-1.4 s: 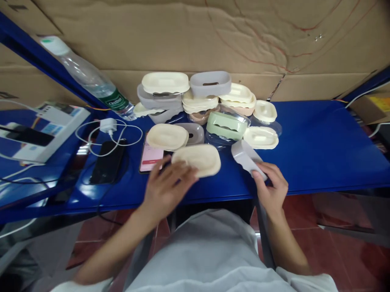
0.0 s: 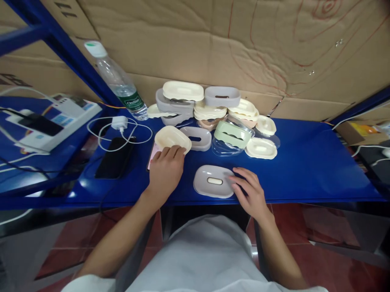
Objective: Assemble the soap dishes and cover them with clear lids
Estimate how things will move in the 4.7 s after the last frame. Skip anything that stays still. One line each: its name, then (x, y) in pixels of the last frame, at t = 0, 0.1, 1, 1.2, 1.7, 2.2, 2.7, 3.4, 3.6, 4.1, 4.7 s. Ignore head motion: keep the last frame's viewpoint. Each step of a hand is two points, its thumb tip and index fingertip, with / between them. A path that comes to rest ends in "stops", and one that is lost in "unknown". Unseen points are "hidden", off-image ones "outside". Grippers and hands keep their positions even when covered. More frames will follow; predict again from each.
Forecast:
gray slotted soap tray: (214, 181) (214, 181) (215, 182) (209, 169) (209, 168) (209, 168) (210, 170) (211, 176) (211, 175) (210, 175) (212, 179)
cream soap dish base: (214, 181) (215, 181) (216, 181) (210, 168) (209, 167) (208, 167) (210, 170) hidden hidden hidden hidden
cream soap dish base: (172, 140) (172, 140) (294, 159) (290, 153) (286, 146) stops
clear plastic lid: (237, 124) (237, 124) (237, 124) (237, 124) (237, 124) (235, 127) (232, 134) (211, 171) (211, 171) (212, 172) (213, 175)
left hand: (182, 155)/(185, 151) (182, 154)/(185, 149) (208, 195)/(215, 182) (202, 183)/(206, 173) (202, 180)/(207, 171) (202, 180)/(206, 169) (202, 183)/(199, 159) (203, 187)/(202, 163) (203, 187)/(202, 163) (203, 186)/(202, 165) (204, 192)/(203, 166)
right hand: (233, 186)/(226, 178) (234, 185)/(228, 179) (308, 160)/(312, 159) (304, 154)/(305, 152) (285, 141)/(286, 133) (250, 133)/(249, 127) (238, 154)/(238, 138) (219, 191)/(213, 180) (219, 191)/(213, 180) (222, 193)/(217, 180) (220, 197)/(219, 174)

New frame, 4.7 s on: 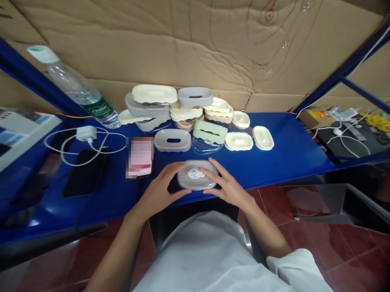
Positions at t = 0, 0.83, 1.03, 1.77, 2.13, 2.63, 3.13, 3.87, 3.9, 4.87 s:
gray slotted soap tray: (197, 177) (268, 122) stops
clear plastic lid: (197, 173) (270, 119) stops
green slotted soap tray: (209, 138) (209, 138) (209, 138) (209, 138) (209, 138) (205, 135) (194, 163) (193, 163) (193, 163) (195, 158)
cream soap dish base: (239, 141) (239, 141) (239, 141) (239, 141) (239, 141) (239, 141) (239, 141) (236, 140) (236, 140) (213, 157)
left hand: (190, 190)/(186, 165) (166, 158)/(172, 151) (169, 152)/(172, 151) (171, 152)/(175, 148) (172, 152)/(178, 149) (172, 150)/(177, 149) (173, 150)/(175, 147) (182, 171)/(187, 153) (182, 172)/(187, 153) unknown
right hand: (206, 192)/(202, 170) (275, 128)/(283, 118) (250, 113)/(246, 112) (212, 150)/(208, 141) (217, 133)/(212, 130) (211, 150)/(206, 140) (201, 176)/(194, 175) (238, 132)/(239, 133) (239, 132)/(239, 133) (218, 168)/(212, 171)

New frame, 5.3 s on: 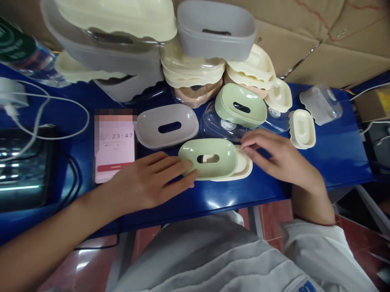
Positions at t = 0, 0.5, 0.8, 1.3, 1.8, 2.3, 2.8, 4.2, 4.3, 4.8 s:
green slotted soap tray: (208, 158) (213, 161) (208, 164) (200, 161) (202, 163) (204, 166) (206, 162) (330, 112) (374, 114) (340, 126)
cream soap dish base: (232, 165) (213, 164) (205, 165) (202, 161) (202, 162) (204, 166) (207, 162) hidden hidden hidden
clear plastic lid: (224, 124) (224, 124) (224, 124) (224, 124) (225, 118) (228, 129) (211, 147) (357, 107) outside (348, 122)
left hand: (189, 181)/(195, 175) (184, 179)/(194, 178) (188, 180)/(194, 178) (162, 152)/(171, 143) (168, 157)/(177, 149) (186, 180)/(189, 164) (183, 172)/(188, 162) (182, 176)/(189, 160) (184, 170)/(193, 158) (183, 165)/(192, 160)
right hand: (248, 154)/(240, 153) (238, 181)/(223, 146) (227, 179)/(208, 164) (215, 183)/(199, 165) (237, 144)/(232, 135) (238, 147)/(226, 135) (224, 179)/(215, 179) (304, 148)/(367, 114) (358, 124)/outside (325, 130)/(346, 119)

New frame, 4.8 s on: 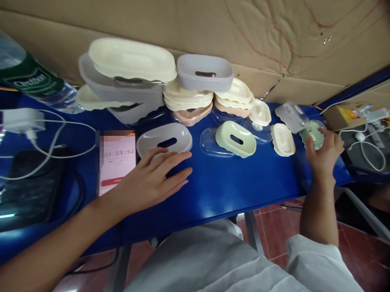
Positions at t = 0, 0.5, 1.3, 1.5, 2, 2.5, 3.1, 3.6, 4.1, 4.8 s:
cream soap dish base: (283, 140) (279, 147) (196, 182) (190, 180) (188, 171) (187, 163) (167, 143) (185, 153) hidden hidden
gray slotted soap tray: (165, 143) (165, 143) (171, 140) (185, 150) (193, 165) (186, 164) (168, 144) (186, 154) (195, 166) (192, 165)
clear plastic lid: (215, 142) (215, 142) (215, 142) (215, 142) (215, 142) (215, 142) (213, 147) (211, 152) (197, 162) (194, 161)
left hand: (181, 176)/(188, 171) (183, 177)/(190, 171) (165, 156)/(169, 151) (173, 168)/(179, 165) (183, 185)/(189, 177) (178, 179)/(183, 177) (163, 159)/(166, 156) (174, 169)/(178, 161) (182, 179)/(189, 161) (181, 180)/(187, 160)
right hand: (302, 139)/(317, 129) (278, 157)/(277, 151) (215, 199)/(204, 191) (213, 179)/(202, 159) (205, 183)/(189, 179) (201, 184)/(192, 160) (210, 164)/(202, 143) (209, 165)/(206, 142) (197, 184)/(189, 162) (198, 182)/(188, 161)

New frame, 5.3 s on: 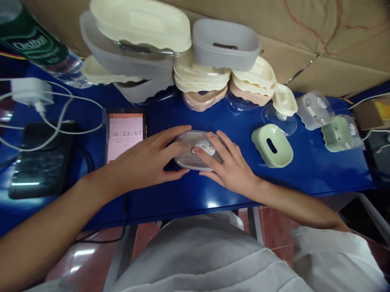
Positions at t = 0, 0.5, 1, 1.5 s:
green slotted soap tray: (272, 146) (272, 146) (272, 146) (231, 144)
gray slotted soap tray: (197, 152) (248, 132) (323, 152) (323, 152)
clear plastic lid: (200, 148) (255, 127) (329, 148) (329, 148)
right hand: (203, 171)/(194, 149) (249, 161)/(272, 121) (306, 158)/(338, 146) (246, 164)/(242, 140)

